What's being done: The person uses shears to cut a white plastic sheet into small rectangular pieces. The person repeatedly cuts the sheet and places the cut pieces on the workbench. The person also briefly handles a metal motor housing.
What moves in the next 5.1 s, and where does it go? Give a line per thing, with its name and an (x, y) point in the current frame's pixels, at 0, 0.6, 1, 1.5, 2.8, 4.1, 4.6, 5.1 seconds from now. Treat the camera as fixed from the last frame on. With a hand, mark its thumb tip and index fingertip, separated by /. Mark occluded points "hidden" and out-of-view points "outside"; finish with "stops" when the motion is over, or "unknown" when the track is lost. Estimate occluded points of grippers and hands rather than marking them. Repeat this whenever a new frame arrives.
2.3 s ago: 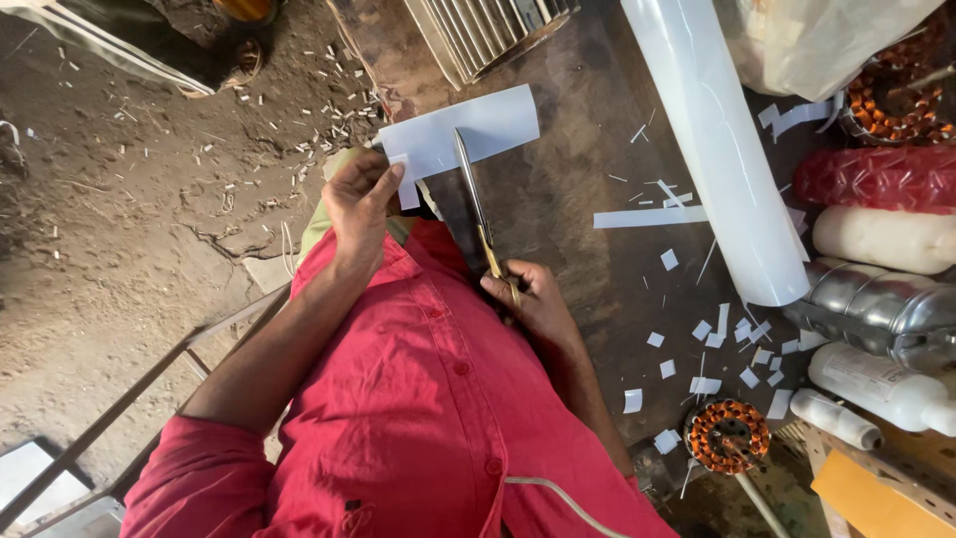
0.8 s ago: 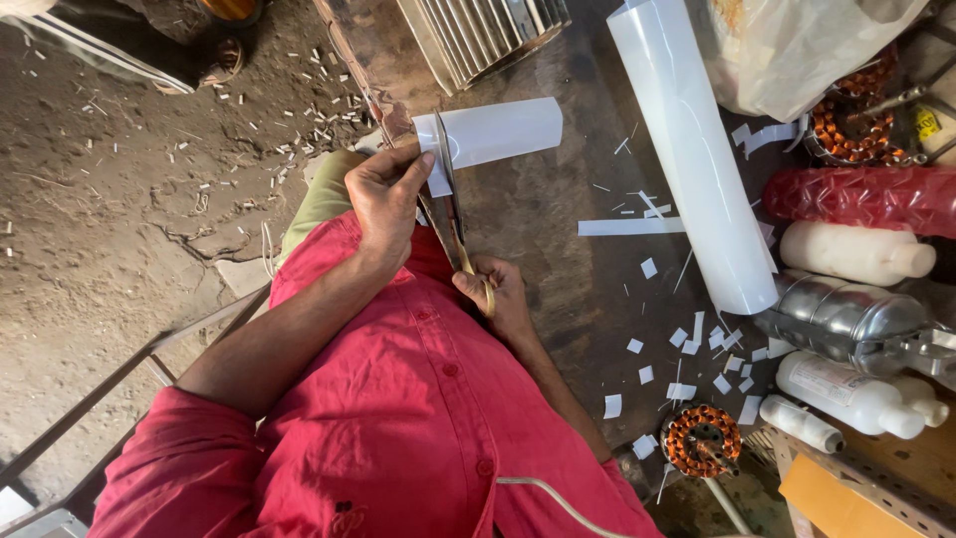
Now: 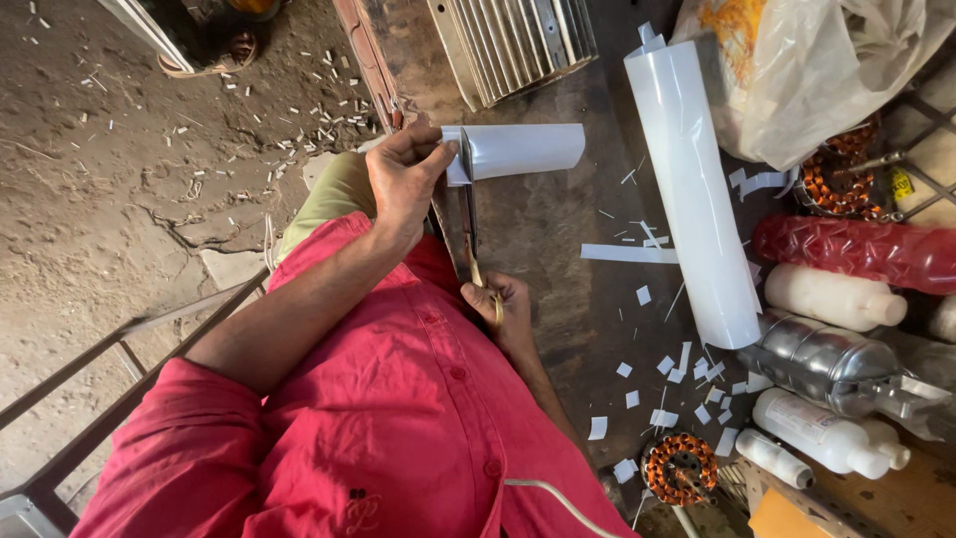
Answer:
brass-handled shears: (472, 257) (471, 239) (469, 242) (472, 242) (518, 232) (471, 250) (491, 273) (466, 248)
white plastic sheet: (515, 149) (514, 148) (515, 147) (517, 151) (578, 137) (463, 147) (476, 139) (493, 140)
small white plastic template strip: (456, 166) (455, 169) (453, 172) (455, 173) hidden (420, 194) (429, 182) (445, 183)
left hand: (450, 144)/(443, 130) (449, 146)/(445, 136) (449, 150)/(444, 139) (451, 152)/(447, 141) (514, 186)/(535, 162) (415, 175)/(407, 169) (420, 164)/(417, 155) (438, 164)/(435, 154)
right hand: (465, 286)/(477, 304) (473, 272)/(484, 296) (457, 274)/(474, 292) (458, 279)/(474, 293) (508, 266)/(502, 272) (464, 285)/(470, 301) (528, 331)/(496, 331) (485, 289)/(477, 302)

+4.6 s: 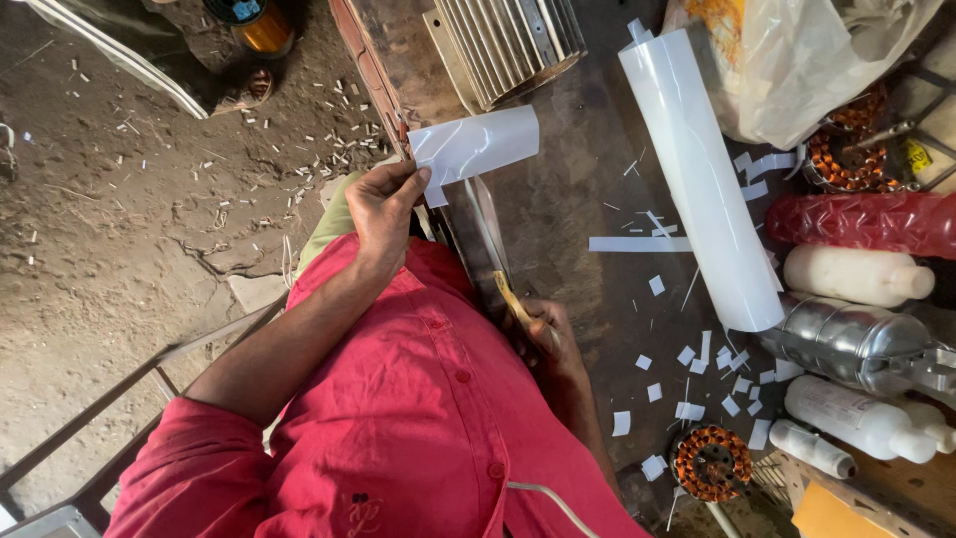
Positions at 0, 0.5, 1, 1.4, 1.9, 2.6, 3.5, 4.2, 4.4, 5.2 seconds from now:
brass-handled shears: (499, 272) (473, 250) (466, 248) (468, 252) (472, 255) (468, 250) (493, 226) (567, 267) (576, 272) (490, 264)
white plastic sheet: (475, 145) (491, 144) (488, 151) (491, 149) (494, 155) (495, 159) (533, 169) (533, 169) (560, 197) (453, 180)
small white plastic template strip: (433, 190) (448, 189) (447, 194) (442, 172) (444, 178) (445, 182) hidden hidden hidden (406, 236)
left hand: (423, 173)/(420, 164) (441, 171)/(437, 162) (441, 176)/(437, 167) (434, 150)/(429, 140) (439, 155)/(433, 147) (438, 160)/(433, 150) (659, 190)/(666, 163) (552, 253)/(570, 239) (514, 255)/(534, 240) (403, 222)/(403, 211)
right hand: (538, 325)/(508, 329) (494, 288)/(487, 303) (459, 287)/(480, 304) (460, 287)/(479, 305) (475, 286)/(492, 308) (462, 282)/(479, 300) (489, 290)/(494, 296) (564, 306)/(555, 321) (568, 306)/(560, 323) (492, 304)/(497, 320)

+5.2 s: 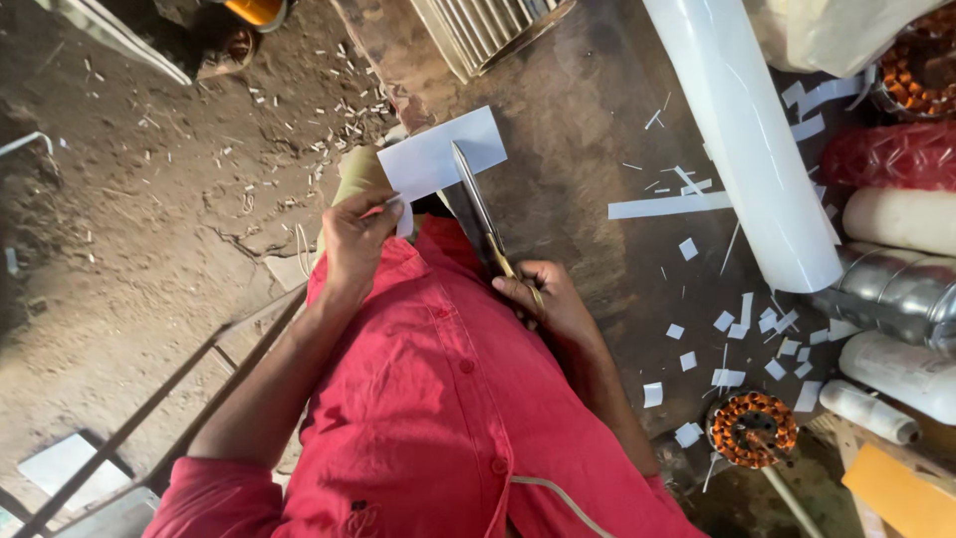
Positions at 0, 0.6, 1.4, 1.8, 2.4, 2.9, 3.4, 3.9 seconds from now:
brass-handled shears: (491, 239) (524, 254) (560, 250) (558, 258) (558, 246) (552, 244) stops
white plastic sheet: (442, 154) (471, 159) (640, 141) (648, 139) (642, 144) (651, 165) (643, 145) (646, 146)
small white plastic template strip: (403, 218) (439, 205) (562, 208) (561, 208) (560, 220) (559, 196) stops
left hand: (399, 204)/(398, 193) (425, 191)/(420, 184) (557, 182)/(552, 171) (554, 180)/(552, 173) (555, 191)/(553, 184) (558, 166)/(554, 139) (554, 165)/(551, 155) (554, 169)/(551, 159)
right hand: (497, 281)/(505, 296) (550, 306)/(530, 315) (563, 337)/(543, 299) (576, 341)/(540, 302) (545, 322)/(540, 290) (535, 314)/(536, 296) (535, 313)/(532, 295) (520, 307)/(530, 303)

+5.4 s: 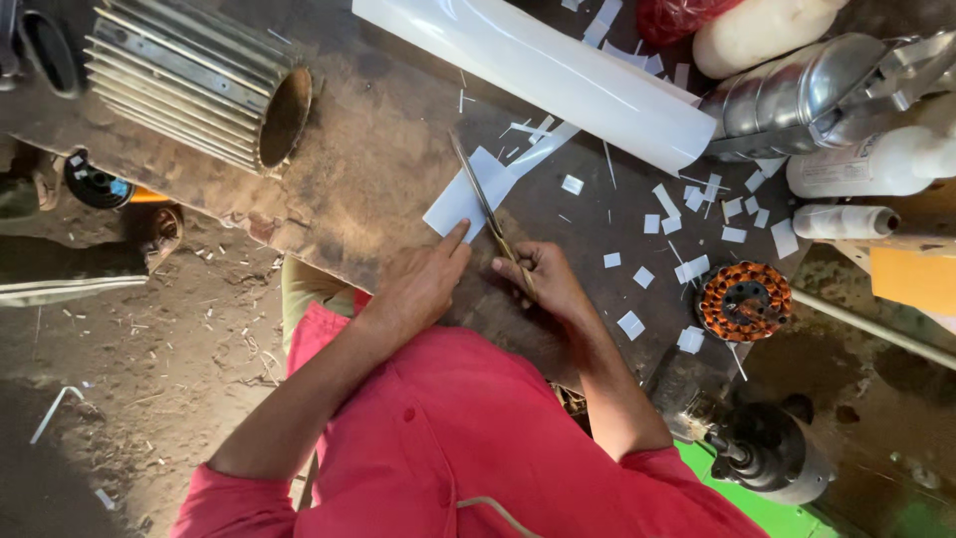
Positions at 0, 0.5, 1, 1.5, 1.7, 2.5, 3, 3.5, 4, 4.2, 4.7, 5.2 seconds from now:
brass-handled shears: (494, 229) (384, 274) (373, 275) (379, 272) (419, 279) (405, 250) (407, 250) (411, 254) (410, 261) (411, 263) (407, 257) (403, 257)
white plastic sheet: (469, 194) (331, 226) (322, 226) (324, 219) (325, 198) (370, 139) (374, 135) (386, 137) (378, 130) (381, 132) (388, 141) (384, 141)
small white plastic template strip: hidden hidden (306, 283) (306, 277) (307, 265) (356, 232) (357, 233) (339, 205) (339, 208) (341, 214) (345, 222) (345, 225)
left hand: (438, 278)/(454, 256) (301, 295)/(307, 281) (292, 269)/(283, 257) (289, 259)/(282, 255) (286, 248)/(275, 240) (330, 209)/(323, 203) (337, 211)/(328, 204) (315, 177)/(300, 161) (312, 180)/(305, 173) (316, 189)/(306, 181) (323, 197)/(312, 192) (324, 202)/(314, 200)
right hand: (496, 263)/(506, 277) (405, 314)/(432, 320) (390, 317)/(425, 313) (402, 308)/(425, 317) (455, 322)/(464, 328) (436, 326)/(448, 302) (415, 322)/(441, 307) (421, 322)/(450, 306) (431, 327)/(434, 310) (436, 329)/(435, 309) (426, 329)/(436, 299) (437, 325)/(423, 305)

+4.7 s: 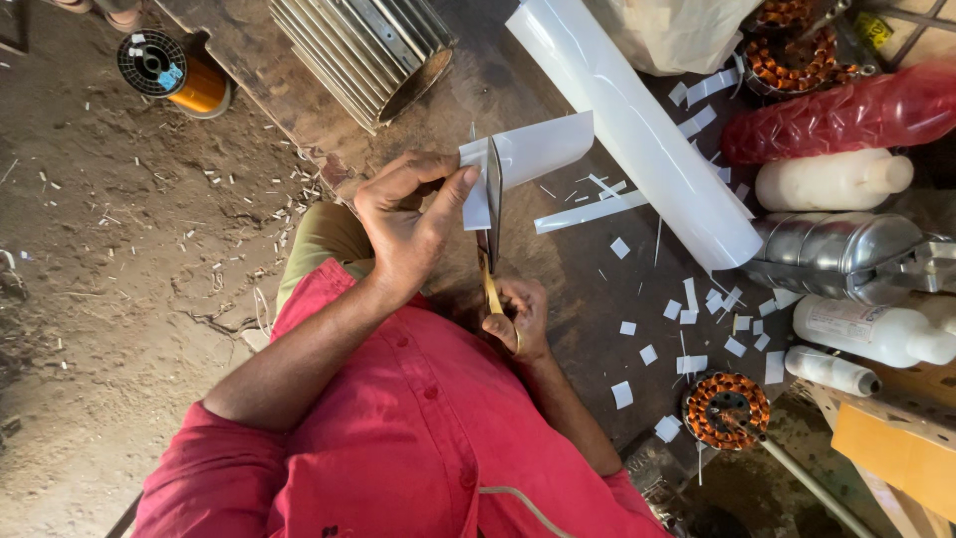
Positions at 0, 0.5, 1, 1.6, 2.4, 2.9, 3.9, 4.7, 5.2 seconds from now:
brass-handled shears: (487, 257) (491, 255) (487, 246) (489, 234) (538, 237) (551, 247) (440, 251) (487, 256) (478, 259)
white plastic sheet: (530, 151) (530, 150) (526, 151) (530, 153) (557, 183) (557, 183) (394, 186) (412, 190) (420, 189)
small white plastic template strip: (475, 205) (479, 207) (476, 204) (478, 205) hidden hidden (366, 234) hidden hidden
left hand: (468, 176)/(460, 167) (470, 181)/(462, 175) (469, 177)/(463, 170) (471, 180)/(465, 170) (604, 105)/(598, 80) (564, 204)/(576, 194) (364, 215)/(361, 206) (378, 158)/(403, 151) (425, 258)/(442, 232)
right hand: (487, 329)/(491, 305) (511, 328)/(481, 306) (527, 320)/(480, 298) (483, 300)/(484, 291) (522, 274)/(534, 285) (540, 279)/(551, 292) (440, 289)/(456, 300) (497, 292)/(505, 310) (492, 288)/(500, 310)

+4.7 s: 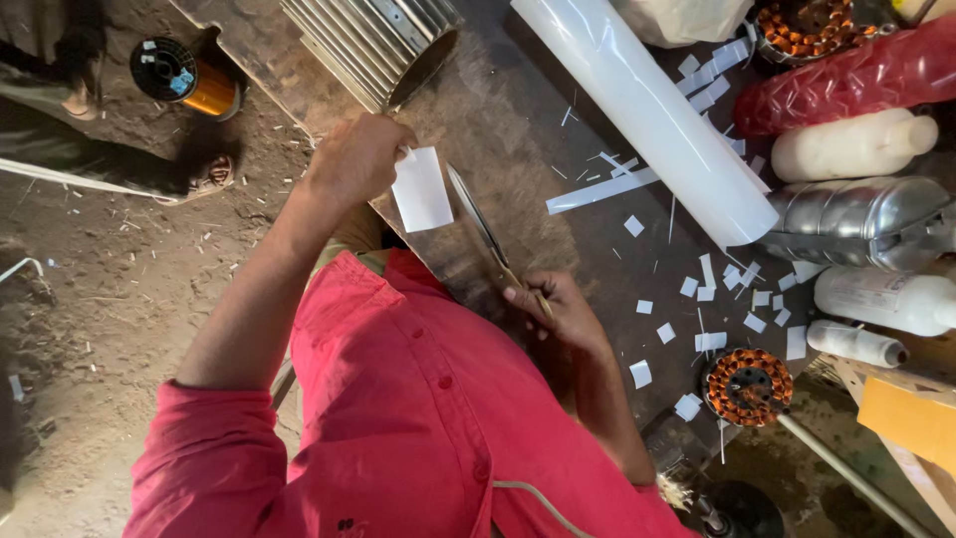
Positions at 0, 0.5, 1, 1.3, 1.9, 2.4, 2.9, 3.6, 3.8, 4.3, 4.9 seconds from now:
brass-handled shears: (497, 254) (489, 257) (472, 264) (464, 248) (471, 243) (471, 244) (496, 233) (504, 248) (502, 252) (489, 248) (480, 236)
white plastic sheet: (421, 188) (430, 187) (391, 185) (387, 180) (395, 173) (395, 175) (399, 172) (412, 108) (421, 103) (427, 102) (449, 117)
small white plastic template strip: hidden hidden hidden (381, 240) (378, 218) (387, 219) (388, 220) (394, 175) (402, 172) (404, 175) (423, 188)
left hand: (388, 156)/(412, 149) (435, 257)/(453, 230) (366, 218)/(379, 204) (377, 228)/(377, 220) (373, 205)/(366, 193) (375, 201)/(369, 199) (374, 199)/(365, 189) (377, 150)/(370, 144) (386, 147)/(379, 140) (387, 146)/(386, 145) (409, 159)/(407, 154)
right hand: (508, 291)/(516, 308) (502, 286)/(511, 309) (488, 292)/(503, 311) (489, 286)/(503, 302) (490, 280)/(505, 297) (488, 283)/(501, 299) (522, 280)/(523, 294) (556, 301)/(519, 301) (551, 309)/(513, 303) (532, 312)/(500, 298) (511, 302)/(495, 288)

